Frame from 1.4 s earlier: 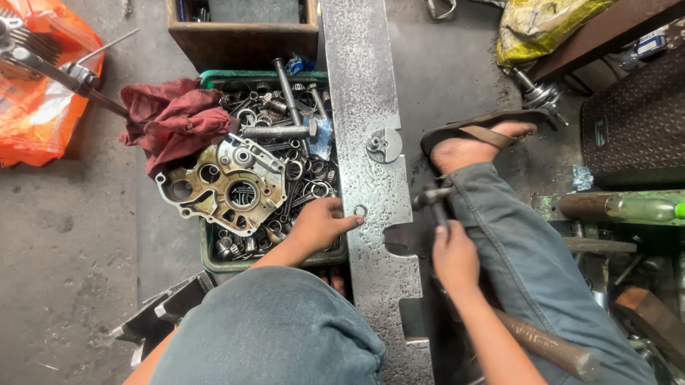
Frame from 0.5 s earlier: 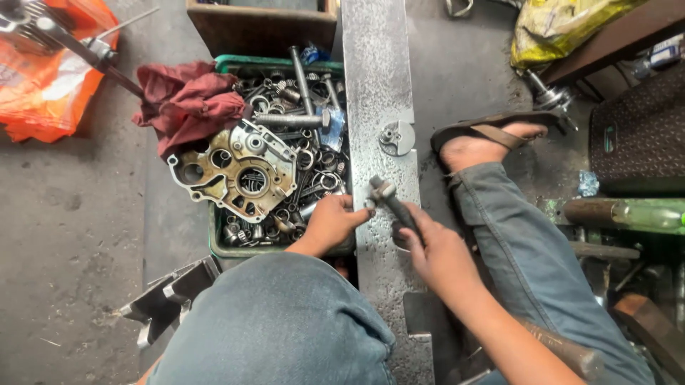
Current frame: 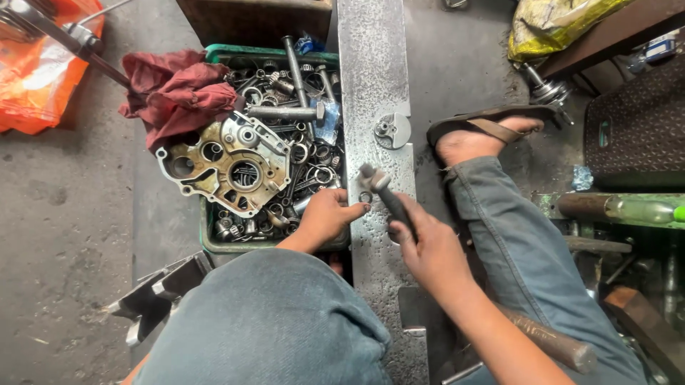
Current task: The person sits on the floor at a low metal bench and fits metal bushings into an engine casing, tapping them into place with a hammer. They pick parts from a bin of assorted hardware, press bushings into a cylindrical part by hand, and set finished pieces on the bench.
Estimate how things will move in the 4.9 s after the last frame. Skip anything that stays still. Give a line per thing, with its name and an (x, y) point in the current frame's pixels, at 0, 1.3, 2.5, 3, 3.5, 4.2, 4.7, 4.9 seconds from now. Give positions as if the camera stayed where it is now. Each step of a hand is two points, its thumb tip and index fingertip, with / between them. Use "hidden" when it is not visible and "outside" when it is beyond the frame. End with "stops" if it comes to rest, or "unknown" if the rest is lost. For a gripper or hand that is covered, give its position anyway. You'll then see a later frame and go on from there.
small ball-peen hammer: (392, 202) (431, 223) (413, 231) (418, 232) (418, 221) stops
small metal ring bushing: (365, 198) (364, 194) (377, 130) (380, 129) (379, 127) stops
left hand: (365, 209)/(351, 216) (328, 205)/(356, 190) (376, 133)/(372, 124) (374, 131)/(371, 125) (372, 130)/(338, 94) (376, 121)/(346, 92) (380, 120)/(326, 73) (371, 119)/(328, 73)
right hand: (395, 223)/(400, 191) (432, 241)/(442, 218) (412, 251)/(418, 226) (415, 245)/(421, 224) (391, 122)/(393, 114) (386, 123)/(389, 112) (391, 113)/(387, 114) (386, 114)/(387, 115)

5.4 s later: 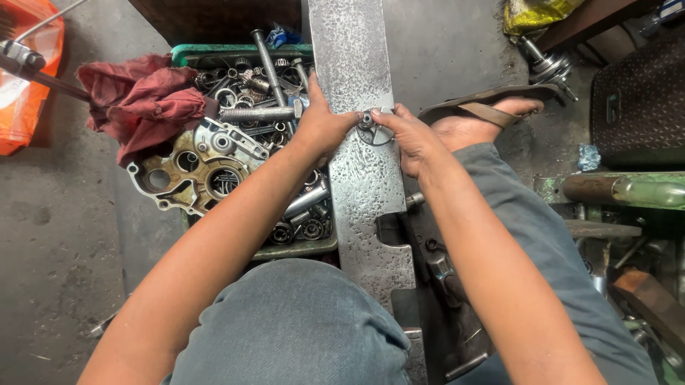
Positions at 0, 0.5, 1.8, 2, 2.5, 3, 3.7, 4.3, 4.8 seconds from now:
left hand: (360, 116)/(312, 73) (366, 120)/(311, 76) (357, 117)/(317, 70) (364, 128)/(312, 80) (367, 131)/(312, 73) (364, 120)/(326, 71) (362, 119)/(326, 69) (362, 128)/(325, 74) (357, 121)/(321, 76)
right hand: (373, 112)/(374, 107) (374, 112)/(371, 108) (377, 120)/(372, 112) (377, 107)/(363, 118) (366, 111)/(368, 119) (379, 120)/(374, 113) (374, 128)/(375, 115) (378, 113)/(375, 113) (376, 126)/(373, 114)

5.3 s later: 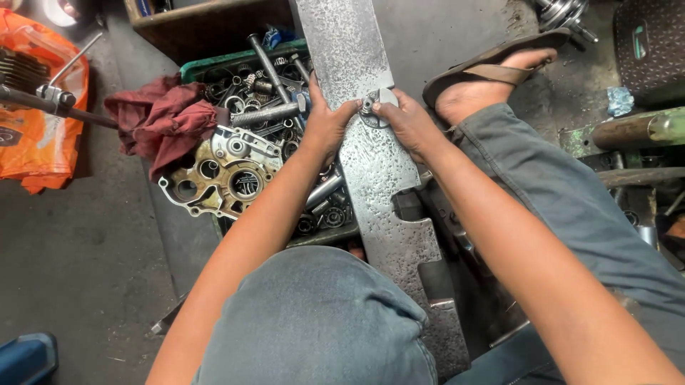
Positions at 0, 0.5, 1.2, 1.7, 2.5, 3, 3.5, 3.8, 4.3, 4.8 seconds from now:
small ball-peen hammer: (428, 201) (428, 201) (428, 201) (428, 201) (436, 197) (437, 183) (395, 105) (406, 86) (409, 107) (408, 92)
hollow steel sleeve: hidden hidden hidden hidden (364, 88) (366, 98) (366, 107) (364, 106) (359, 108) (362, 113)
left hand: (358, 104)/(316, 70) (371, 112)/(371, 98) (372, 112)/(369, 100) (378, 100)/(376, 85) (372, 104)/(376, 82) (379, 112)/(379, 92) (370, 121)/(372, 93) (369, 120)/(374, 96) (370, 125)/(371, 100) (362, 128)/(369, 103)
right hand: (376, 105)/(370, 98) (610, 324)/(601, 281) (597, 289)/(607, 284) (652, 220)/(648, 220) (439, 183)/(450, 170) (440, 195)/(449, 183) (402, 122)/(406, 102) (400, 118)/(401, 92) (410, 132)/(415, 108) (403, 126)/(411, 106)

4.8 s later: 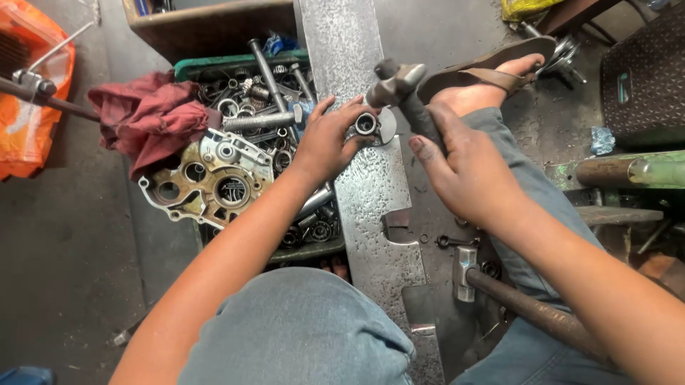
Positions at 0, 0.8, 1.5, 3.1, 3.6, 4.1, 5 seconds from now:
small ball-peen hammer: (414, 110) (433, 119) (425, 145) (550, 176) hidden hidden hidden
hollow steel sleeve: (365, 125) (350, 93) (325, 115) (372, 190) (380, 203) stops
steel punch rod with head: (302, 82) (302, 82) (302, 82) (302, 82) (302, 82) (308, 77) (394, 190)
left hand: (363, 140)/(373, 116) (367, 109)/(368, 84) (346, 128)/(342, 111) (381, 206)/(373, 180) (372, 212)/(366, 172) (285, 80)/(301, 80) (364, 189)/(362, 179)
right hand: (410, 146)/(418, 126) (430, 143)/(430, 128) (426, 169)/(431, 148) (484, 167)/(497, 153) unknown

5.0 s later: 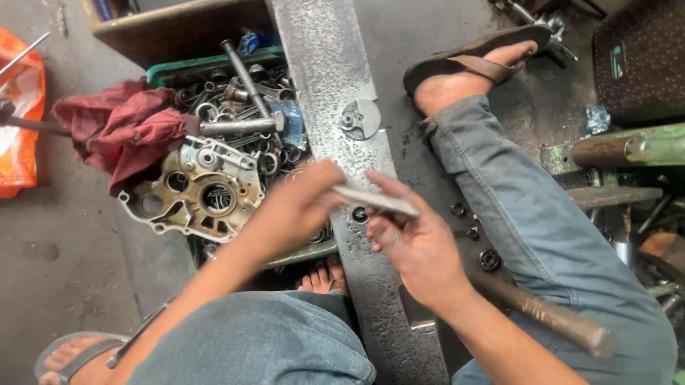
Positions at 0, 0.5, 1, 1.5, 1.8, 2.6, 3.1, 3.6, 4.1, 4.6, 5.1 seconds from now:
hollow steel sleeve: (361, 215) (357, 207) (358, 208) (357, 207) (359, 208) (358, 205) (359, 209) (358, 202) (355, 197) (356, 197) (356, 204)
steel punch rod with head: (375, 200) (381, 212) (384, 217) (368, 208) (370, 218) (366, 212) (363, 216) (359, 205) (365, 204) (361, 200) (357, 205)
left hand: (344, 201)/(342, 190) (359, 222)/(359, 192) (360, 222)/(360, 192) (360, 221)/(364, 195) (360, 221)/(365, 195) (360, 221)/(365, 194) (359, 222)/(364, 194) (356, 214)/(362, 186) (350, 205)/(357, 182) (351, 208)/(359, 184) (343, 202)/(359, 182)
right hand: (375, 226)/(367, 200) (365, 219)/(366, 205) (389, 230)/(388, 205) (376, 216)/(382, 194) (374, 218)/(378, 200) (368, 216)/(369, 203) (369, 216)/(366, 208) (372, 212)/(356, 200) (380, 214)/(381, 207) (374, 208)/(377, 204) (375, 218)/(371, 214)

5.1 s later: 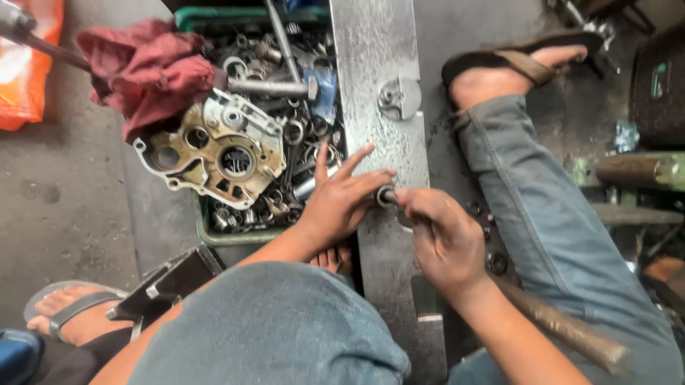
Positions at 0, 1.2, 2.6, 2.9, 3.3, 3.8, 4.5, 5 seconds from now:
hollow steel sleeve: (384, 196) (385, 190) (386, 193) (392, 204) (394, 199) (394, 197) (402, 214) (401, 200)
steel punch rod with head: (397, 198) (397, 198) (419, 194) (412, 210) (405, 204) (406, 201) hidden hidden
left hand: (369, 192)/(392, 173) (377, 207)/(392, 182) (379, 211)/(393, 184) (386, 214)/(401, 187) (383, 215)/(400, 184) (390, 214)/(404, 182) (410, 240)/(418, 201) (408, 230)/(419, 201)
right hand: (414, 214)/(414, 210) (408, 213)/(415, 215) (439, 211)/(460, 206) (431, 226)/(452, 223) (421, 221)/(433, 223) (421, 218)/(437, 217) (383, 209)/(387, 187) (384, 207)/(388, 186)

